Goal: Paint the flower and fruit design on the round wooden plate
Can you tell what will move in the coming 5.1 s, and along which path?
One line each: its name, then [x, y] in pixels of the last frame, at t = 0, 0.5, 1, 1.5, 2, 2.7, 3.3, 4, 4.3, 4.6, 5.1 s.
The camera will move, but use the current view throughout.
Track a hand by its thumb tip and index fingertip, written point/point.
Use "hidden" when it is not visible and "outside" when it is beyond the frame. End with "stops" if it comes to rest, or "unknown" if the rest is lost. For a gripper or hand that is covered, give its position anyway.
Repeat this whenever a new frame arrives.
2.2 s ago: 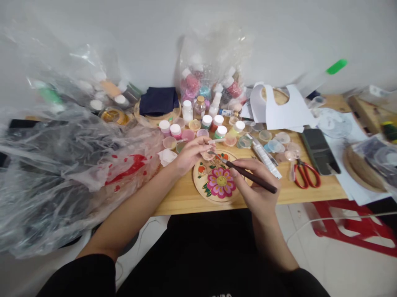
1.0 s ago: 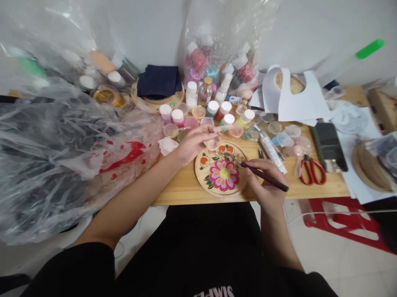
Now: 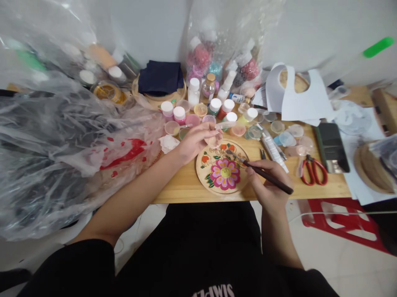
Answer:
palette knife with dark wooden handle: [259, 171] [254, 170] [255, 170] [253, 171] [255, 171] [255, 170] [255, 171] [257, 169] [263, 167] [265, 166] [261, 168]
right hand: [246, 168]/[248, 166] [244, 167]/[243, 167] [244, 168]/[244, 166] [244, 169]/[243, 167] [244, 168]/[244, 166] [244, 169]/[243, 166] [245, 169]/[244, 167] [246, 168]/[246, 166] [253, 164]/[255, 163] [264, 161]/[261, 164] [254, 164]/[253, 165]

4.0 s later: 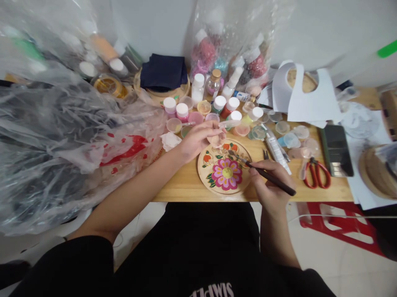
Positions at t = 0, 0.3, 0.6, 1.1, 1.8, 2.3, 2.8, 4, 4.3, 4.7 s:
palette knife with dark wooden handle: [261, 171] [267, 169] [269, 168] [265, 169] [261, 170] [261, 171] [267, 168] [263, 168] stops
right hand: [249, 169]/[249, 167] [256, 165]/[258, 164] [268, 163]/[265, 165] [257, 165]/[257, 166] [254, 167]/[253, 167] [253, 167]/[251, 167] [262, 164]/[259, 166] [257, 162]/[254, 164] stops

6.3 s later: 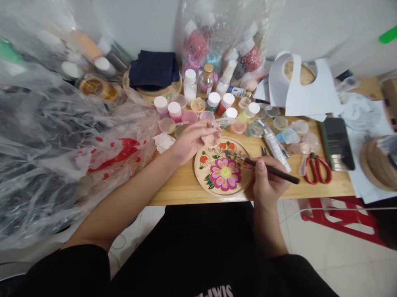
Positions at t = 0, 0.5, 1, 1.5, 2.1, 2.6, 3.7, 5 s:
right hand: [256, 161]/[252, 162] [254, 161]/[251, 162] [253, 161]/[251, 162] [255, 161]/[252, 162] [250, 162]/[248, 162] [256, 162]/[252, 164] [255, 161]/[252, 163] [264, 160]/[259, 163]

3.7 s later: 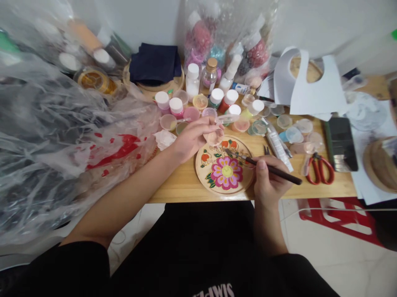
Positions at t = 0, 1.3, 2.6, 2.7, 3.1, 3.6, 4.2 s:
palette knife with dark wooden handle: [262, 165] [269, 165] [262, 149] [259, 148] [269, 147] [262, 150] [265, 148]
left hand: [219, 127]/[219, 128] [219, 127]/[221, 128] [227, 131]/[220, 130] [227, 130]/[219, 130] [224, 129]/[218, 128] stops
right hand: [257, 160]/[255, 162] [268, 159]/[262, 162] [253, 142]/[243, 143] [251, 142]/[243, 143] [271, 138]/[255, 143] [257, 144]/[252, 143] [263, 140]/[255, 144]

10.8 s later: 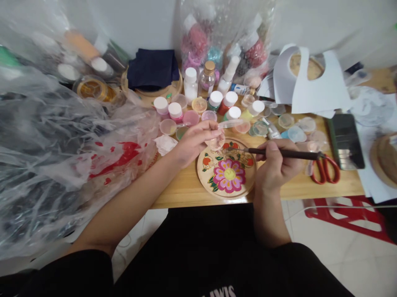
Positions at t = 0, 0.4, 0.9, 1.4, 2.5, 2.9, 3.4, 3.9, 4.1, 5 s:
right hand: [270, 142]/[259, 151] [268, 141]/[258, 151] [267, 140]/[257, 151] [270, 143]/[260, 150] [264, 144]/[253, 147] [279, 142]/[264, 147] [274, 141]/[264, 150] [268, 140]/[258, 149] [268, 141]/[257, 150] [268, 144]/[259, 151]

